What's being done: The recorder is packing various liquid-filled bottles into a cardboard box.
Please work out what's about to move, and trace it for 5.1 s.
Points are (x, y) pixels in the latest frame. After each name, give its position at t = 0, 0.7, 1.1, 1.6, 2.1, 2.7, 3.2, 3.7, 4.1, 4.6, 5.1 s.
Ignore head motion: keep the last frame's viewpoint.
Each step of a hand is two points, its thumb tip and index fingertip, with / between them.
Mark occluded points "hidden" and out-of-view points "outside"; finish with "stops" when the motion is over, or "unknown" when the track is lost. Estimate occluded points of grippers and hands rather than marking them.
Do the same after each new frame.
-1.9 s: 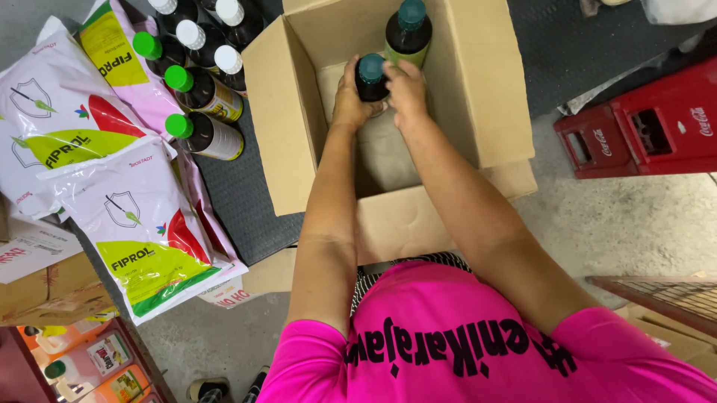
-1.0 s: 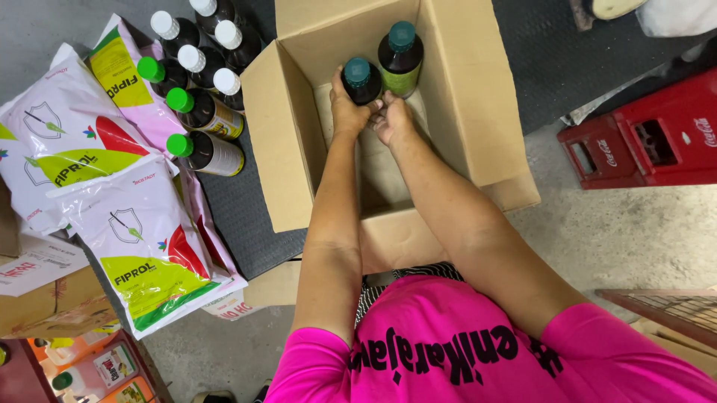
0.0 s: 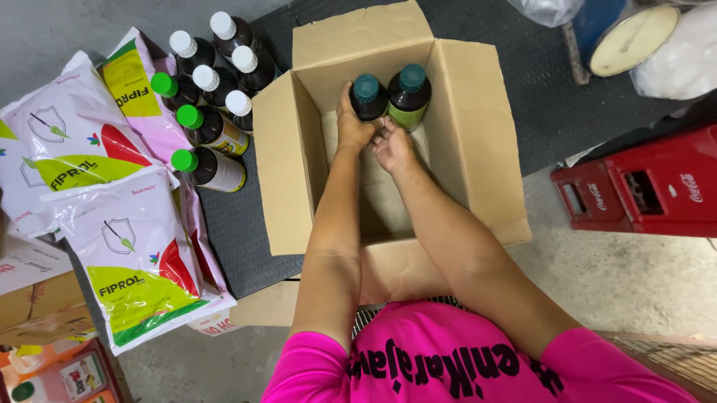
dark bottle with bright green cap and white-yellow label: (213, 170) (213, 170) (213, 170) (206, 162) (203, 160) (214, 191) (205, 142) (371, 130) (412, 135) (422, 128) (420, 125)
left hand: (382, 122)/(347, 81) (364, 120)/(332, 79) (265, 155)/(238, 127) (214, 179)/(181, 167) (218, 179)/(179, 165) (225, 191)/(190, 175) (208, 151)/(161, 124) (390, 156)/(355, 104) (425, 162)/(405, 112) (436, 144)/(420, 104) (428, 140)/(416, 102)
right hand: (386, 117)/(380, 116) (373, 119)/(363, 122) (274, 149)/(270, 122) (205, 178)/(196, 148) (198, 168)/(173, 143) (210, 205)/(189, 185) unknown

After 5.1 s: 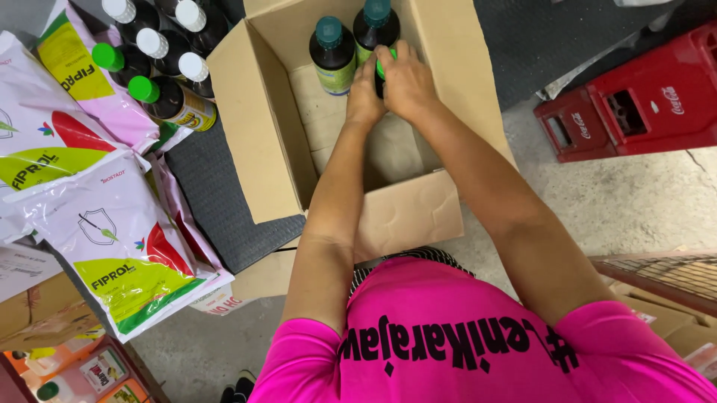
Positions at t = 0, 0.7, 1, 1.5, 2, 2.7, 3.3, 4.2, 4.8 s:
dark bottle with bright green cap and white-yellow label: (383, 75) (383, 72) (385, 70) (396, 81) stops
dark bottle with bright green cap and yellow-white label: (176, 104) (176, 104) (176, 104) (176, 104) (176, 104) (185, 119) (195, 160) (241, 108) (344, 95)
left hand: (393, 91)/(374, 49) (385, 90)/(373, 57) (377, 89)/(358, 46) (241, 122)/(206, 86) (177, 162)/(136, 138) (183, 184)/(135, 167) (233, 181)/(187, 163) (270, 137)/(189, 90) (359, 126)/(324, 69)
right hand: (392, 87)/(379, 52) (387, 87)/(375, 49) (376, 90)/(368, 45) (244, 119)/(211, 78) (168, 156)/(127, 130) (152, 110)/(135, 91) (189, 170)/(164, 146) unknown

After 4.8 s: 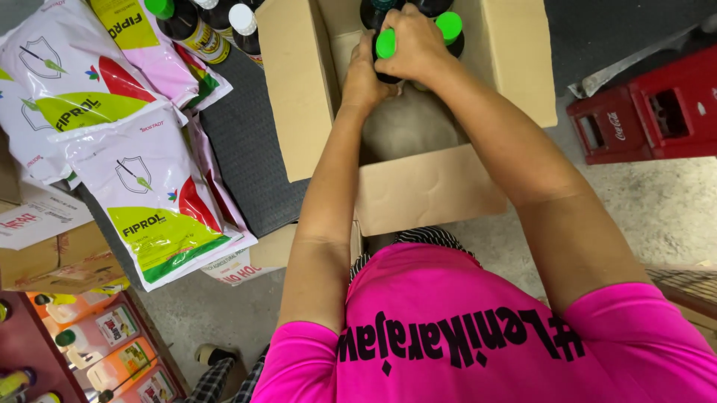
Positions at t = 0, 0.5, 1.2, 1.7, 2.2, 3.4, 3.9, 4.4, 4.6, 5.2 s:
dark bottle with bright green cap and yellow-white label: (388, 57) (385, 63) (389, 61) (391, 72) stops
dark bottle with bright green cap and yellow-white label: (188, 28) (188, 28) (188, 28) (188, 28) (188, 28) (223, 98) (237, 159) (325, 82) (361, 85) (412, 112)
left hand: (400, 90)/(372, 26) (396, 97)/(373, 36) (398, 83)/(370, 30) (262, 79)/(238, 33) (184, 112)/(147, 82) (221, 141)/(176, 109) (268, 166)/(213, 133) (358, 112)/(275, 60) (394, 116)/(328, 68) (423, 130)/(393, 94)
right hand: (380, 62)/(387, 32) (380, 67)/(386, 36) (378, 65)/(382, 34) (261, 73)/(252, 35) (177, 99)/(164, 76) (220, 97)/(199, 80) (245, 164)/(209, 155) (305, 87)/(334, 74) (350, 91)/(349, 58) (417, 123)/(406, 100)

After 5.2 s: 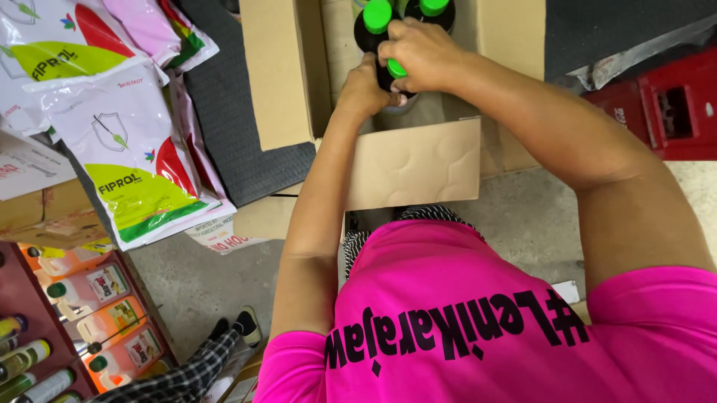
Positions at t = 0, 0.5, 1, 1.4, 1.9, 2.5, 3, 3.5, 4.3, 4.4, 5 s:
dark bottle with bright green cap and yellow-white label: (374, 28) (374, 28) (374, 28) (372, 39) (378, 52) (385, 63) (393, 101) (371, 67) (355, 48) (354, 47) (365, 46)
dark bottle with bright green cap and yellow-white label: (395, 81) (428, 73) (377, 101) (366, 86) (347, 67) (341, 64) (347, 70) (340, 26) (337, 19) (339, 19) (330, 20)
left hand: (404, 100)/(375, 58) (431, 97)/(415, 52) (371, 114)/(358, 68) (366, 110)/(346, 51) (338, 69)/(331, 28) (330, 33)/outside (335, 64)/(337, 26) outside (328, 4)/outside (330, 4)/outside (285, 34)/outside
right hand: (395, 91)/(385, 64) (433, 84)/(424, 58) (381, 110)/(367, 82) (373, 62)/(351, 25) (390, 47)/(374, 50) (397, 68)/(377, 57) (405, 101)/(389, 95) (380, 71)/(365, 47) (357, 54)/(352, 18) (357, 54)/(353, 17) (293, 44)/outside

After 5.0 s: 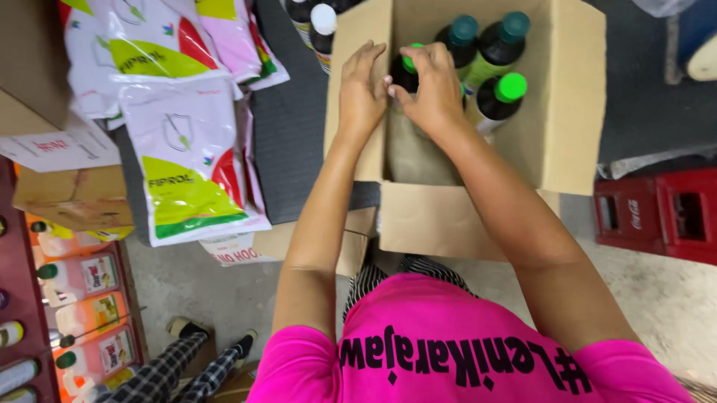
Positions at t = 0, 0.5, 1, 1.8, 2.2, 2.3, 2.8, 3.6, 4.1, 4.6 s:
dark bottle with white cap and white, red and green label: (324, 36) (321, 41) (323, 66) (279, 79) (447, 101) (463, 109) (499, 131) (492, 140) (494, 143) (499, 146)
left hand: (385, 83)/(383, 46) (309, 62)/(309, 57) (308, 71)/(328, 69) (239, 79)/(272, 55) (397, 97)/(438, 84) (415, 98)/(447, 93) (457, 98)/(486, 116) (469, 107)/(496, 122) (473, 109)/(496, 120) (474, 108)/(491, 116)
right hand: (392, 92)/(404, 52) (319, 49)/(329, 5) (312, 59)/(315, 36) (281, 138)/(286, 88) unknown

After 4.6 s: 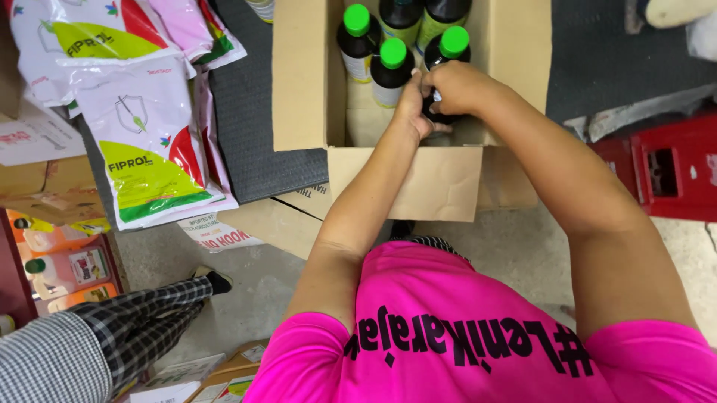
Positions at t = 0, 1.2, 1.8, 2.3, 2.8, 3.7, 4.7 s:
dark bottle with white cap and yellow-white label: hidden outside (254, 9) (263, 101) (227, 33) (382, 98) (394, 115)
left hand: (414, 68)/(436, 76) (240, 39)/(262, 38) (245, 68)/(270, 69) (237, 110)/(265, 102) (203, 36)/(230, 13) (350, 85)/(381, 87) (379, 82)/(390, 92)
right hand: (438, 112)/(424, 94) outside (247, 12)/outside (233, 88)/(214, 71) (224, 63)/(226, 25) (372, 113)/(375, 75) (397, 118)/(384, 78)

